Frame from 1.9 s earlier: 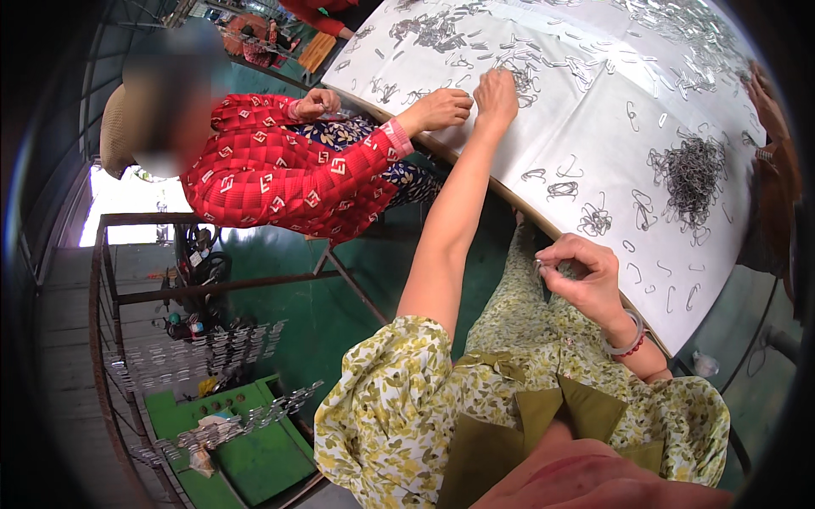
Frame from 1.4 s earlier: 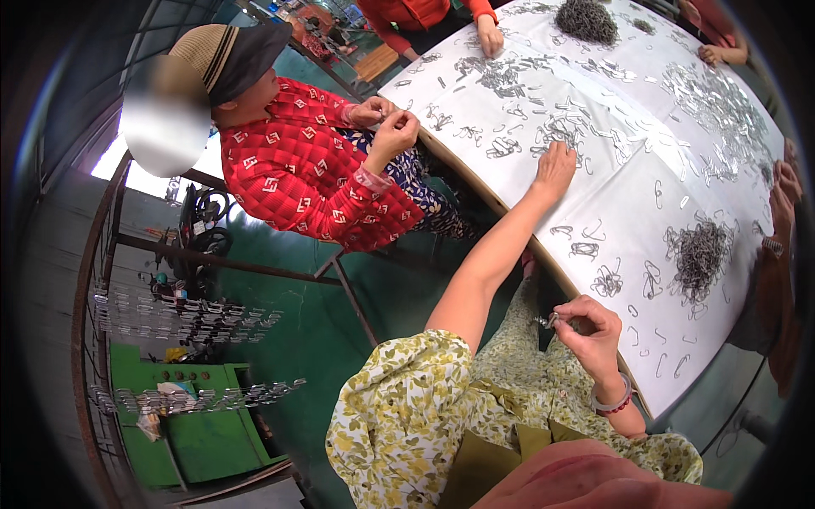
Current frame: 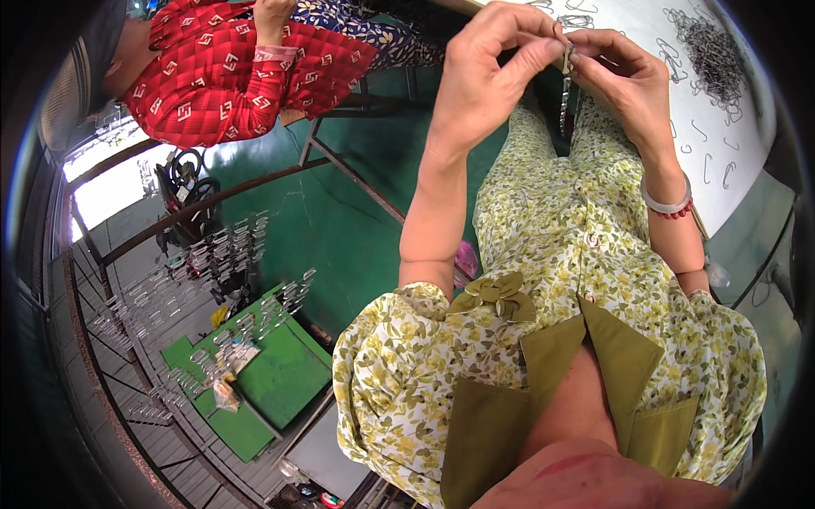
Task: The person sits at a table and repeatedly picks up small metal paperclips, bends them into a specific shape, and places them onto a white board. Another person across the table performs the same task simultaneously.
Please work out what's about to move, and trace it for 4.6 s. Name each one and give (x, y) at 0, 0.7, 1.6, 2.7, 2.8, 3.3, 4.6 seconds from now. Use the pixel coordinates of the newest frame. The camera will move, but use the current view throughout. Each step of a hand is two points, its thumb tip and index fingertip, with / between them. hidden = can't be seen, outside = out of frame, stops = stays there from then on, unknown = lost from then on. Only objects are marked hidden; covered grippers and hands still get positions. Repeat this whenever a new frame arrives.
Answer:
long chain of metal clips and hooks: (565, 89) (474, 24) (274, 306) hidden hidden hidden hidden
left hand: (554, 45)/(555, 33) outside (139, 343)/(137, 340) (147, 417)/(151, 414) (148, 419)/(153, 418) (156, 417)/(159, 423) (430, 134)/(410, 119)
right hand: (580, 61)/(573, 41) outside (513, 51)/(512, 51) (520, 38)/(517, 36) (518, 45)/(516, 42) (519, 53)/(515, 51) outside

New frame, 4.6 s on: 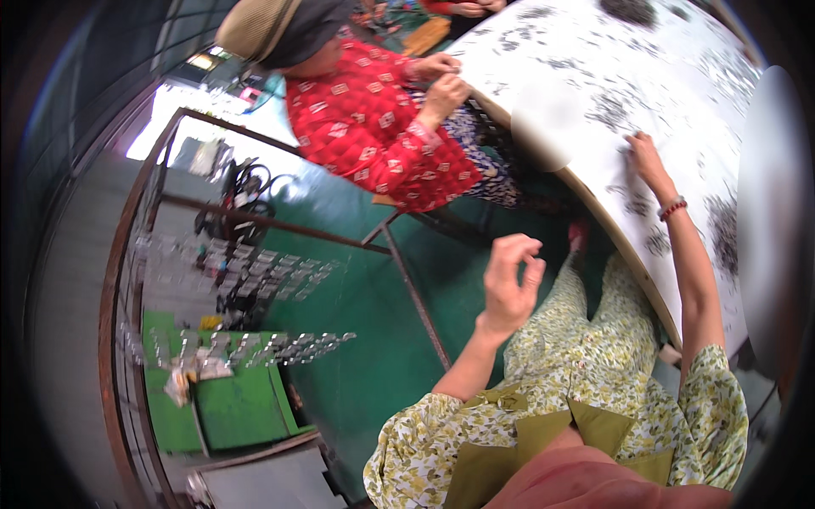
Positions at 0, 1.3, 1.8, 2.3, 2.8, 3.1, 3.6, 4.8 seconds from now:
short chain of metal clips and hooks: hidden hidden (527, 216) (551, 226) (622, 224) (611, 223) (576, 250) (612, 237)
left hand: (537, 258)/(532, 244) (584, 249)/(584, 243) (532, 227)/(534, 222) (550, 236)/(550, 233) (612, 231)/(611, 226) (607, 217)/(605, 214) (575, 255)/(576, 254) (612, 231)/(609, 227)
right hand: (632, 153)/(627, 142) (603, 243)/(598, 204) (668, 123)/(662, 117) (670, 136)/(674, 132) (629, 238)/(627, 223) (615, 236)/(612, 217) (671, 142)/(672, 140) (625, 222)/(634, 189)

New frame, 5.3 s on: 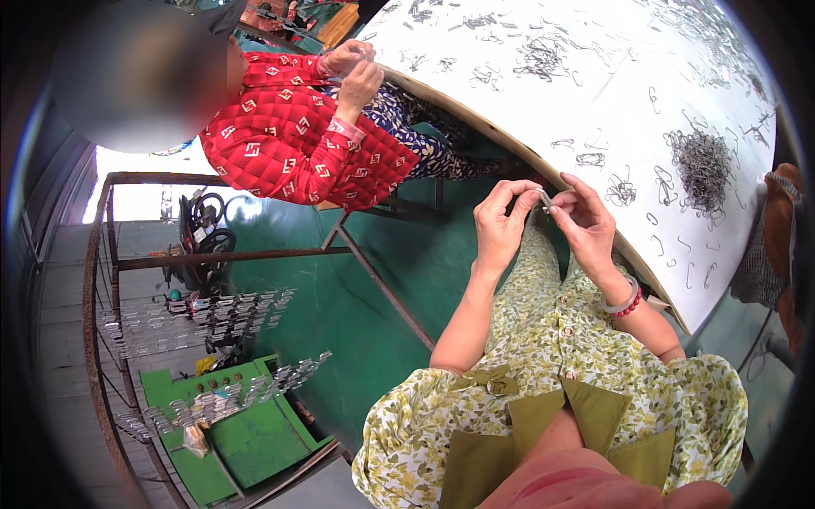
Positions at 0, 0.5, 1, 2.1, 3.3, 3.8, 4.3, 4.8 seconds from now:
short chain of metal clips and hooks: (544, 204) (553, 219) (572, 229) (562, 207) (563, 169) (554, 203) (556, 237) (546, 250)
left hand: (535, 193)/(532, 182) (544, 194)/(546, 189) (567, 99)/(568, 96) (555, 197)/(557, 192) (547, 208)/(544, 203) (548, 220)/(546, 212) (513, 78)/(511, 78) (530, 88)/(529, 83)
right hand: (553, 210)/(561, 175) (560, 224)/(560, 218) (578, 235)/(576, 226) (570, 211)/(568, 206) (572, 166)/(568, 154) (565, 203)/(561, 187) (563, 240)/(559, 227) (557, 253)/(551, 240)

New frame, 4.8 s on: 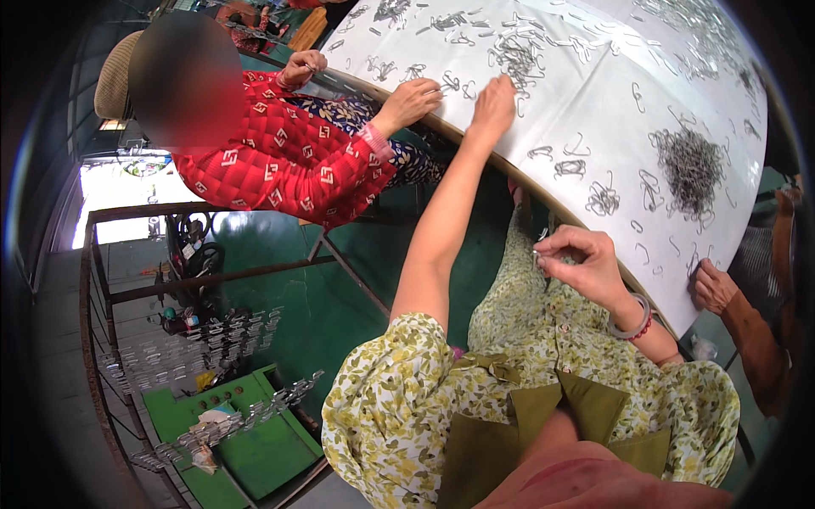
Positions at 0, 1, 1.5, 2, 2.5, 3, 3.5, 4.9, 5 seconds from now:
short chain of metal clips and hooks: (537, 257) (563, 240) (529, 244) (520, 218) (513, 196) (511, 191) (508, 187) (527, 229) (529, 231)
bunch of flat silver clips: hidden hidden hidden hidden (690, 56) (691, 49) (599, 37) (588, 100) (588, 100)
left hand: (512, 96)/(510, 91) (562, 234)/(561, 229) (523, 239)/(523, 235) (509, 225)/(509, 221) (499, 204)/(500, 200) (487, 198)/(486, 194) (499, 204)/(499, 198) (523, 239)/(522, 238) (525, 238)/(523, 237)
right hand: (547, 259)/(541, 248) (574, 240)/(571, 215) (601, 84)/(626, 79) (512, 71)/(529, 51) (673, 45)/(694, 47) (682, 34)/(690, 33) (608, 38)/(606, 30) (620, 128)/(619, 121) (621, 132)/(619, 124)

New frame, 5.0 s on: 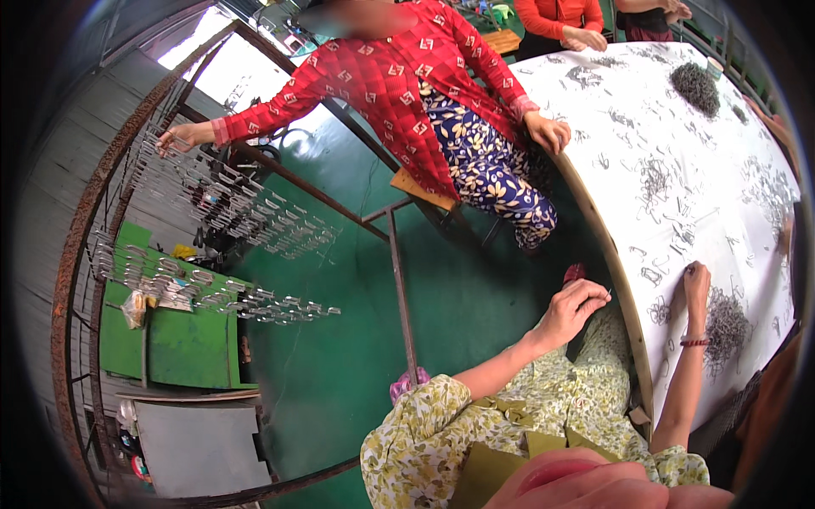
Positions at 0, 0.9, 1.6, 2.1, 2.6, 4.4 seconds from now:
short chain of metal clips and hooks: (609, 294) (622, 296) (612, 301) (609, 304) (629, 289) (627, 292)
left hand: (601, 300)/(602, 296) (614, 303)/(613, 299) (631, 207)/(622, 216) (617, 220)/(616, 218) (625, 287)/(626, 281) (616, 300)/(617, 289)
right hand: (690, 271)/(692, 265) (631, 296)/(630, 285) (614, 308)/(613, 298) (615, 307)/(614, 296) (635, 293)/(634, 283) (638, 292)/(640, 278)

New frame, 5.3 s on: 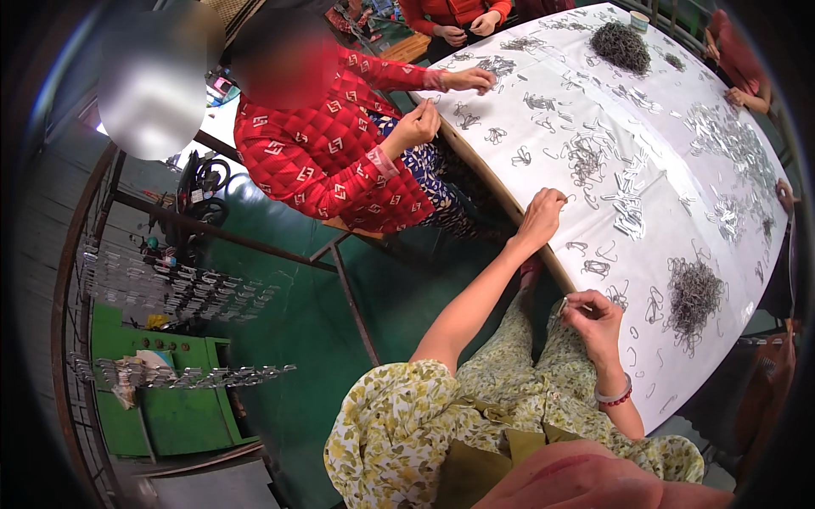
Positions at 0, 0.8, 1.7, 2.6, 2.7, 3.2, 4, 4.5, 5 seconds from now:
short chain of metal clips and hooks: (562, 308) (568, 313) (571, 298) (563, 309) (560, 312) (559, 305) (553, 323) (571, 298) (567, 306)
left hand: (562, 204)/(561, 201) (567, 303)/(568, 298) (568, 303)/(567, 298) (570, 219)/(574, 211) (582, 205)/(585, 200) (564, 192)/(564, 190) (560, 304)/(559, 302) (562, 306)/(563, 301) (567, 300)/(568, 294)
right hand: (567, 310)/(568, 299) (586, 303)/(588, 283) (616, 241)/(615, 231) (569, 315)/(570, 301) (567, 318)/(566, 306) (568, 307)/(568, 296) (569, 315)/(571, 292) (633, 223)/(635, 224) (595, 273)/(594, 252)

